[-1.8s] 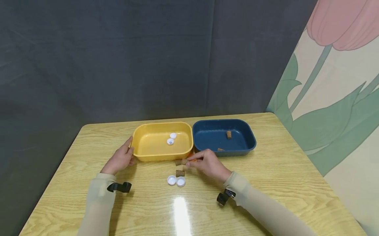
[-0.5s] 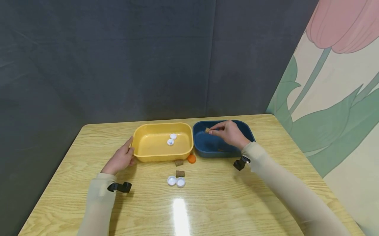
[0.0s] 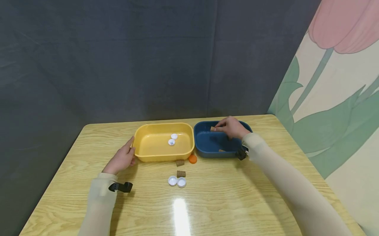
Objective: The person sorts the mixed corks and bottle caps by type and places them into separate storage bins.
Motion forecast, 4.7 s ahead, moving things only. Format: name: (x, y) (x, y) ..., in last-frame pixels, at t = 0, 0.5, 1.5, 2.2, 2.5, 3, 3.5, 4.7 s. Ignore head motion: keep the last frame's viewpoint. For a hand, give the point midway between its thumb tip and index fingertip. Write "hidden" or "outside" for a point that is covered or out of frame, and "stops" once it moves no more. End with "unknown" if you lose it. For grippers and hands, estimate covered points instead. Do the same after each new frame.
brown cork: (213, 129) (215, 130) (217, 142) stops
right hand: (218, 130) (221, 131) (218, 133) (201, 153) (194, 172) (185, 183) stops

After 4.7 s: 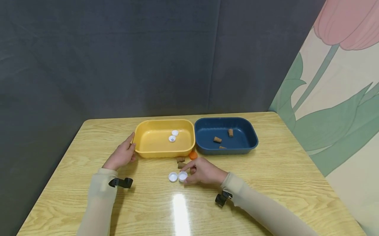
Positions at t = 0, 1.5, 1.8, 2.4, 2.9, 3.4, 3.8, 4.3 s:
white bottle cap: (183, 176) (171, 130) (169, 129) (166, 134) (164, 138) stops
right hand: (186, 180) (175, 133) (172, 131) (170, 136) (167, 139) (167, 138) (169, 140) (176, 164)

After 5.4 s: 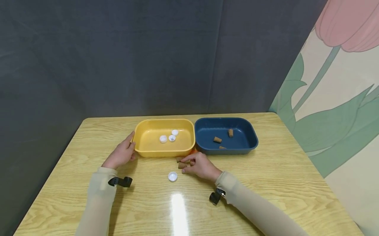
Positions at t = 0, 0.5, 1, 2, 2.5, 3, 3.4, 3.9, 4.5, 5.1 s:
brown cork: (182, 166) (182, 165) (182, 165) (196, 155) (209, 141) (217, 134) (220, 133) (221, 135) stops
right hand: (185, 168) (187, 167) (187, 167) (202, 157) (214, 144) (223, 136) (226, 135) (227, 135) (227, 136) (216, 138)

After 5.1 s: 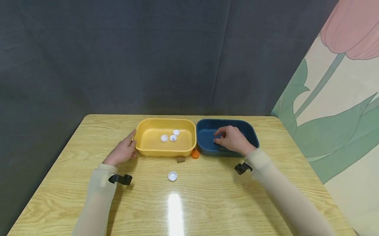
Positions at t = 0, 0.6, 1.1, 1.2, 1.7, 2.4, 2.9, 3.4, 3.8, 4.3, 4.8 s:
white bottle cap: (172, 176) (172, 176) (172, 176) (172, 176) (173, 176) (173, 172) (176, 163) (176, 151) (175, 140) (175, 130) (173, 131)
right hand: (218, 139) (196, 158) (180, 176) (178, 178) (177, 179) (177, 174) (180, 167) (179, 153) (179, 142) (179, 133) (177, 133)

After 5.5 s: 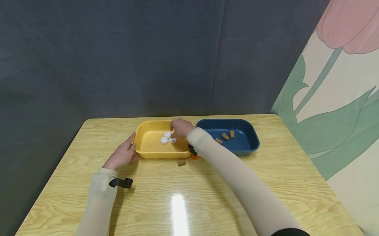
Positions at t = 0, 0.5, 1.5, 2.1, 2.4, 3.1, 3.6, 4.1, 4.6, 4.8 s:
brown cork: (182, 163) (182, 163) (182, 163) (182, 163) (184, 168) (184, 168) (185, 168) (186, 166) (192, 156) (197, 151)
right hand: (175, 134) (175, 139) (184, 165) (188, 169) (189, 171) (189, 169) (188, 169) (189, 167) (196, 159) (201, 154)

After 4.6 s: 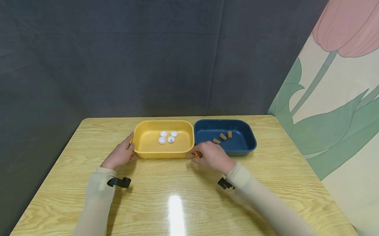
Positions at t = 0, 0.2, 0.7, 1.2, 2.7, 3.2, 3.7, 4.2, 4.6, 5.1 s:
brown cork: (191, 156) (195, 151) (208, 136) (214, 132) (211, 135) stops
right hand: (194, 159) (199, 154) (211, 140) (217, 134) (212, 136) (205, 151) (198, 161) (197, 161) (197, 162) (195, 164)

